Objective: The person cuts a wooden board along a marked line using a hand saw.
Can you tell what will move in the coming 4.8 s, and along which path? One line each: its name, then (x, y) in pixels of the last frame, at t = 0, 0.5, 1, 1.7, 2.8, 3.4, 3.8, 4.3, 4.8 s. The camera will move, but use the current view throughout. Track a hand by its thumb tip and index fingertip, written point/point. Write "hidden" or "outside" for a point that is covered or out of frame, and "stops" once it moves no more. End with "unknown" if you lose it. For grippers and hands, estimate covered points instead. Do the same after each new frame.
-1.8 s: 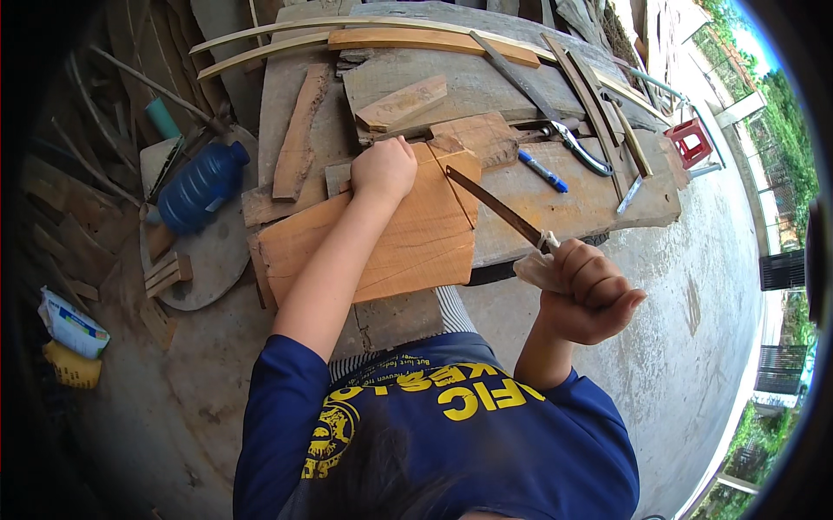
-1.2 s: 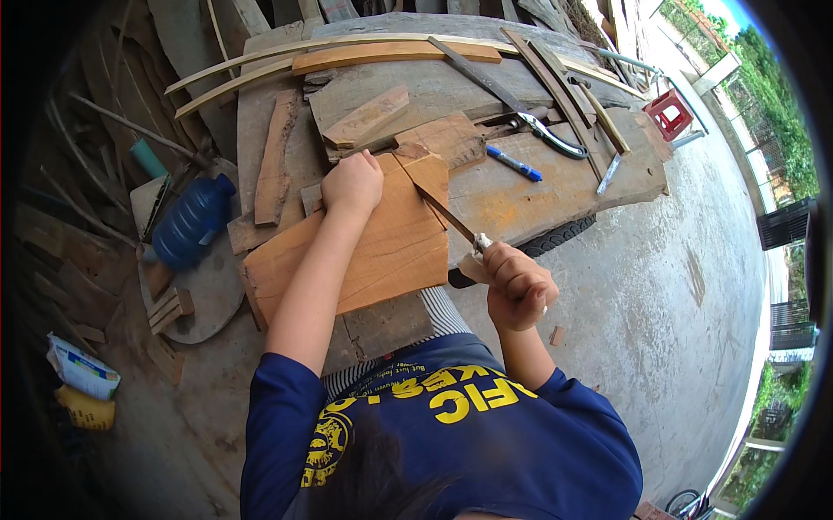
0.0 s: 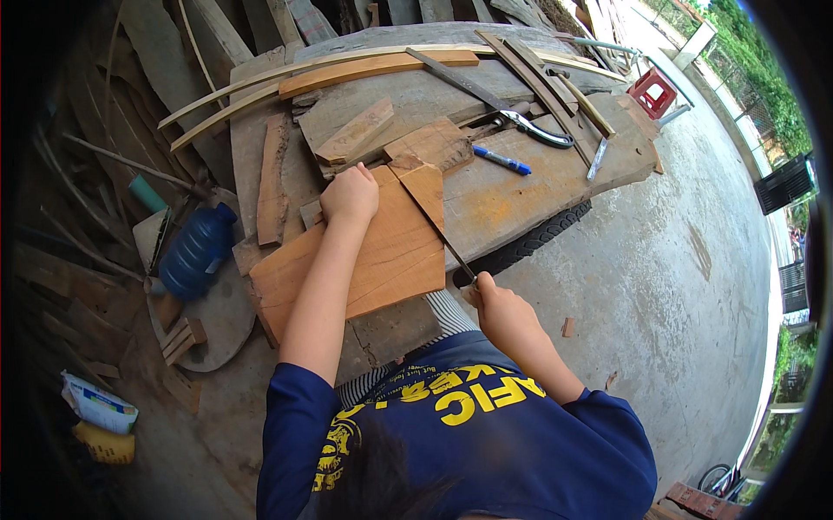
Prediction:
hand saw with cloth-wrapped handle: (449, 246) (434, 224) (437, 227) (428, 210) (447, 241) (449, 240) (464, 276) (431, 226) (439, 236)
right hand: (478, 296)/(487, 291) (463, 271)/(469, 271) (460, 272)/(465, 273) (449, 265)/(456, 263) (465, 288)/(469, 285) (466, 288)/(470, 285) (479, 312)/(483, 311) (451, 277)/(458, 275) (458, 284)/(463, 282)

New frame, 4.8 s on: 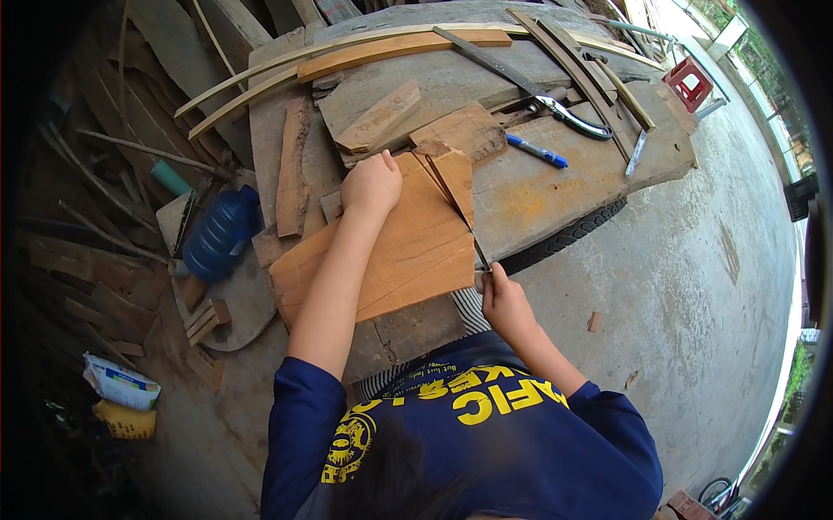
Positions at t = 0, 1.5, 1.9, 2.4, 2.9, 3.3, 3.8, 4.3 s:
hand saw with cloth-wrapped handle: (469, 229) (506, 250) (499, 232) (486, 228) (479, 225) (512, 232) (491, 258) (496, 260)
right hand: (486, 281)/(492, 279) (540, 297)/(544, 300) (529, 268)/(542, 266) (511, 266)/(523, 267) (508, 274)/(518, 278) (540, 285)/(548, 289) (512, 306)/(519, 306) (512, 308)/(519, 308)

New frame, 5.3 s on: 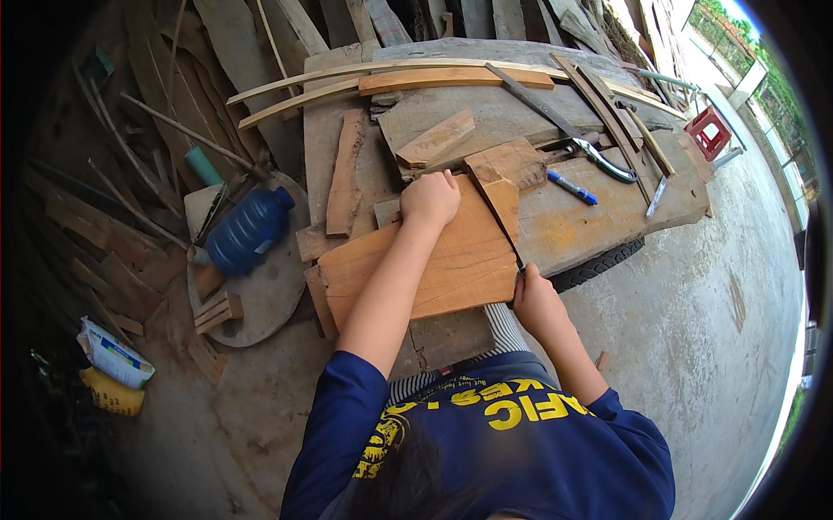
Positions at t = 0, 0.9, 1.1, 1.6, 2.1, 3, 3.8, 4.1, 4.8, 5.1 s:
hand saw with cloth-wrapped handle: (504, 230) (512, 242) (524, 253) (474, 229) (496, 214) (501, 236) (528, 276) (500, 234) (498, 225) (516, 273)
right hand: (520, 280)/(527, 283) (522, 296)/(531, 300) (531, 308)/(538, 310) (494, 271)/(516, 237) (501, 264)/(501, 270) (522, 278)/(529, 281) (548, 318)/(551, 320) (517, 279)/(522, 282) (514, 273)/(519, 275) (528, 318)/(531, 316)

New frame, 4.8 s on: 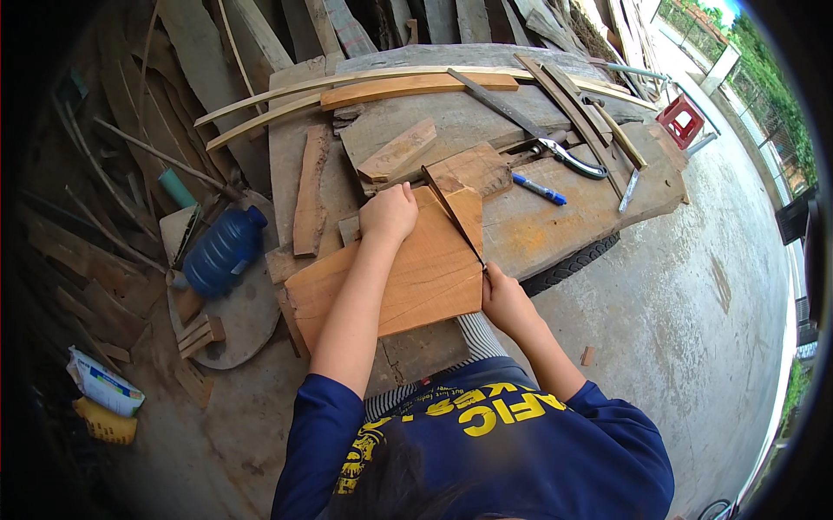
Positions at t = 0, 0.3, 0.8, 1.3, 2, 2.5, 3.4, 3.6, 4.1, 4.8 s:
hand saw with cloth-wrapped handle: (465, 231) (487, 278) (479, 266) (467, 245) (485, 280) (476, 254) (492, 290) (478, 258) (491, 292) (485, 273)
right hand: (483, 278)/(489, 280) (502, 323)/(505, 320) (495, 310)/(498, 309) (485, 296)/(489, 293) (483, 324)/(488, 323) (486, 302)/(490, 299) (502, 331)/(506, 327) (489, 306)/(493, 303) (496, 333)/(501, 330) (492, 322)/(496, 313)

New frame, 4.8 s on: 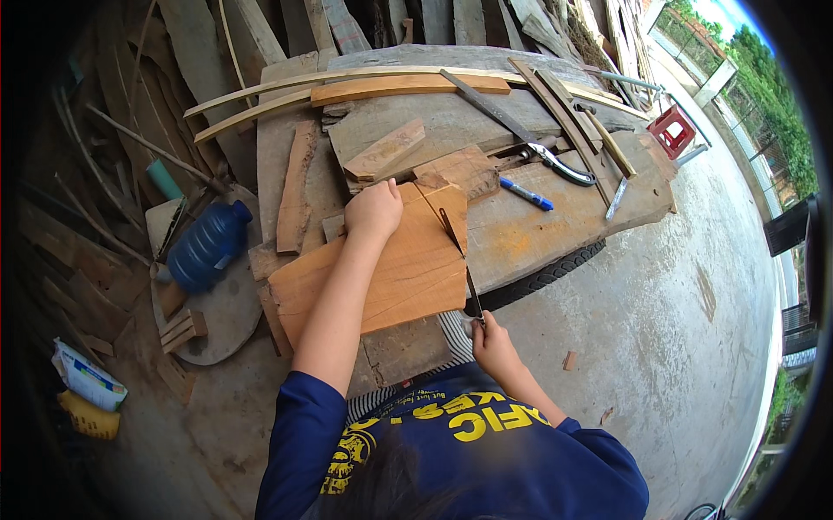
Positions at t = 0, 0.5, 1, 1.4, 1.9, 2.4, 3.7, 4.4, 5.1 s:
hand saw with cloth-wrapped handle: (470, 278) (479, 290) (482, 301) (466, 264) (477, 306) (477, 306) (495, 299) (492, 297) (488, 300)
left hand: (391, 180)/(385, 202) (392, 181)/(386, 204) (391, 183)/(386, 204) (391, 180)/(385, 202) (391, 182)/(379, 194) (465, 300)/(427, 231) (470, 297)/(436, 230) unknown
right hand: (476, 327)/(480, 319) (486, 332)/(492, 331) (486, 337)/(491, 335) (474, 312)/(477, 310) (483, 347)/(488, 347) (483, 346)/(487, 347) (507, 335)/(509, 330) (494, 323)/(495, 318) (473, 310)/(473, 299)

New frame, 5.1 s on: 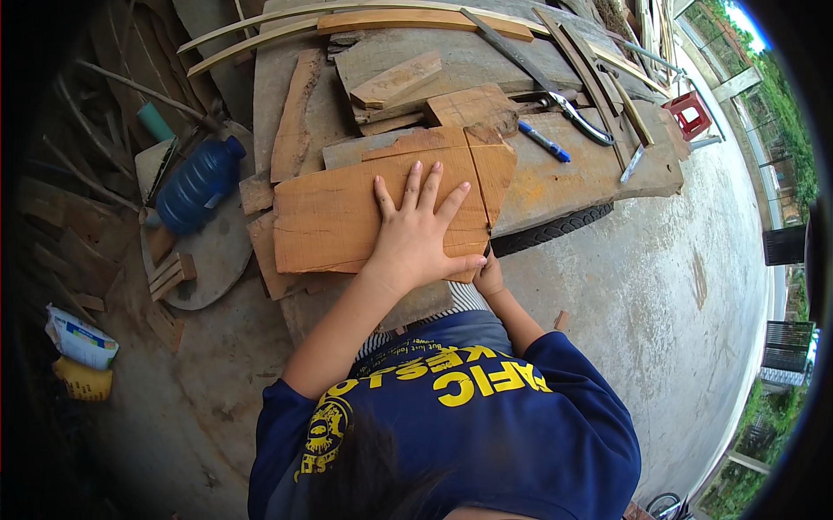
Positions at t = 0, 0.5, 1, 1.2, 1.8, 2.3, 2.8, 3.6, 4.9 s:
hand saw with cloth-wrapped handle: (489, 247) (483, 246) (483, 244) (487, 245) (505, 255) (522, 249) (528, 240) (512, 222) (516, 220)
wide orange-brown wooden board: (394, 209) (398, 209) (398, 207) (396, 207) (394, 209) (392, 205) (394, 213) (392, 212) (382, 165)
left hand: (478, 264)/(461, 182) (479, 260)/(463, 182) (479, 258)/(464, 179) (479, 252)/(465, 176) (458, 240)/(445, 186) (368, 280)/(362, 223) (365, 274)/(374, 222) (359, 266)/(363, 221) (319, 207)/(324, 183)
right hand: (473, 255)/(474, 244) (474, 254)/(474, 237) (476, 256)/(479, 238) (480, 263)/(480, 245) (483, 264)/(482, 254) (487, 263)/(484, 260) (484, 260)/(480, 258) stops

